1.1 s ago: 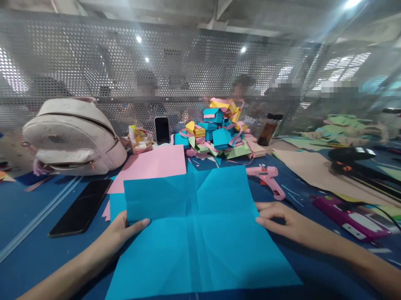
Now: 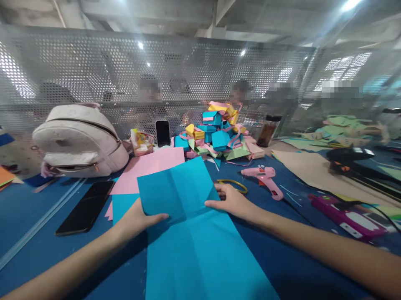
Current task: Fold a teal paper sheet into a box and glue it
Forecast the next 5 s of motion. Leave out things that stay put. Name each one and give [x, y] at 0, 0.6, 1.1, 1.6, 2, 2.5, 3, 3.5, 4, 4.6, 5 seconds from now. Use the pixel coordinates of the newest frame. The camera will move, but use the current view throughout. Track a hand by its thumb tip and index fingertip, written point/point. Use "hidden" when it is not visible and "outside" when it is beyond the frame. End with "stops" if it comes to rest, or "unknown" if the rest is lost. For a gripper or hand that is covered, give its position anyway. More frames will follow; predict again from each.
creased teal paper sheet: [191, 225] [191, 222] [192, 233] [194, 232] [195, 231] [197, 238] [196, 245] [192, 247] [191, 248] [192, 263] [191, 252]
left hand: [171, 213]/[167, 195] [167, 213]/[161, 210] [167, 228]/[183, 224] [166, 225]/[182, 222] [166, 225]/[183, 221] [147, 247]/[174, 220] [185, 275]/[199, 254] [185, 276]/[197, 256] [171, 226]/[171, 215] [172, 222]/[169, 234] [166, 215]/[161, 227]
right hand: [204, 203]/[201, 197] [208, 208]/[204, 203] [212, 212]/[199, 213] [219, 204]/[203, 211] [216, 206]/[205, 209] [224, 208]/[208, 212] [184, 244]/[168, 222] [168, 238]/[156, 221] [196, 229]/[196, 216] [177, 232]/[174, 228] [185, 211]/[185, 214]

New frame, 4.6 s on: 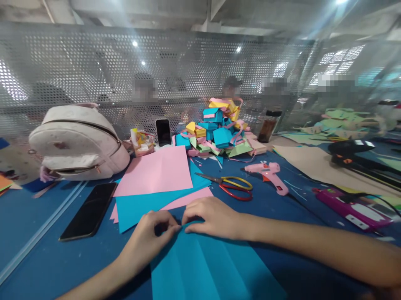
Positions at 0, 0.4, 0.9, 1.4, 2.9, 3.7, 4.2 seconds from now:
creased teal paper sheet: [204, 263] [202, 252] [198, 237] [199, 226] [193, 227] [209, 255] [178, 237]
left hand: [181, 222]/[178, 234] [174, 215]/[169, 228] [167, 206]/[160, 219] [162, 201]/[154, 212] [162, 199]/[155, 217] [177, 215]/[164, 237] [149, 189]/[140, 212]
right hand: [186, 233]/[183, 228] [193, 211]/[193, 213] [210, 186]/[213, 188] [217, 176]/[223, 178] [204, 185]/[200, 184] [181, 211]/[186, 217] [187, 190]/[193, 197]

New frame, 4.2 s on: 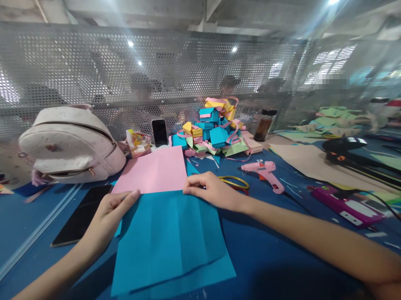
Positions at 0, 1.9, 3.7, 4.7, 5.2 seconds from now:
creased teal paper sheet: [172, 240] [171, 192] [168, 203] [150, 178] [191, 236]
left hand: [142, 192]/[133, 216] [136, 182]/[141, 175] [139, 186]/[141, 187] [145, 197]/[138, 185] [152, 213]/[154, 211]
right hand: [181, 191]/[187, 198] [197, 163]/[204, 168] [192, 175]/[201, 178] [202, 155]/[193, 152] [197, 194]/[201, 194]

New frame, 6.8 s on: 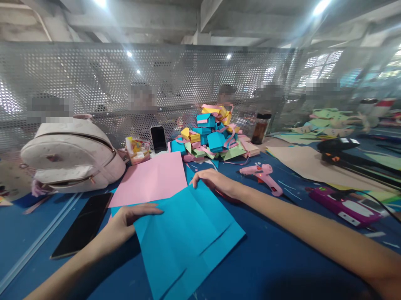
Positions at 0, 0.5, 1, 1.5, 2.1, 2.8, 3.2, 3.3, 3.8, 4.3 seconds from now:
creased teal paper sheet: [185, 236] [195, 253] [204, 277] [192, 256] [183, 228] [183, 221] [190, 229] [187, 227] [181, 225] [193, 252]
left hand: [156, 221]/[161, 212] [156, 239]/[171, 207] [185, 252]/[156, 269] [163, 223]/[138, 238] [152, 208]/[139, 226] [152, 207]/[158, 211] [151, 205]/[157, 198] [156, 216]/[159, 202] [154, 212]/[155, 214] [165, 224]/[166, 216]
right hand: [195, 176]/[194, 188] [189, 207]/[186, 203] [180, 249]/[181, 249] [187, 206]/[190, 208] [202, 167]/[204, 172] [188, 233]/[162, 232] [194, 192]/[184, 188] [193, 185]/[189, 187] [199, 182]/[210, 181] [223, 208]/[209, 189]

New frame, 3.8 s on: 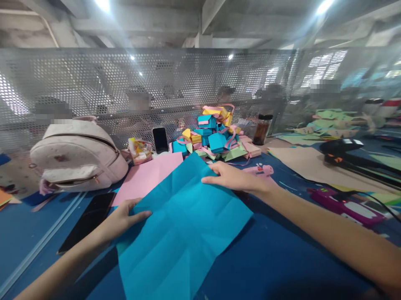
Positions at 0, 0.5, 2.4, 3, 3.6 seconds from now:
creased teal paper sheet: [182, 223] [193, 250] [189, 240] [195, 248] [205, 259]
left hand: [156, 210]/[157, 212] [167, 223]/[167, 215] unknown
right hand: [199, 181]/[211, 181] [223, 208]/[209, 189] [203, 257]/[191, 225] [205, 259]/[190, 223] [245, 250]/[226, 210]

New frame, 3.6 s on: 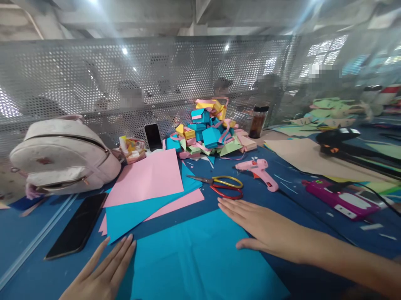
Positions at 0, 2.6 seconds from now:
creased teal paper sheet: [194, 260] [182, 251]
left hand: [136, 298]/[142, 247] [176, 293]/[179, 294]
right hand: [235, 248]/[218, 208] [216, 279]/[216, 278]

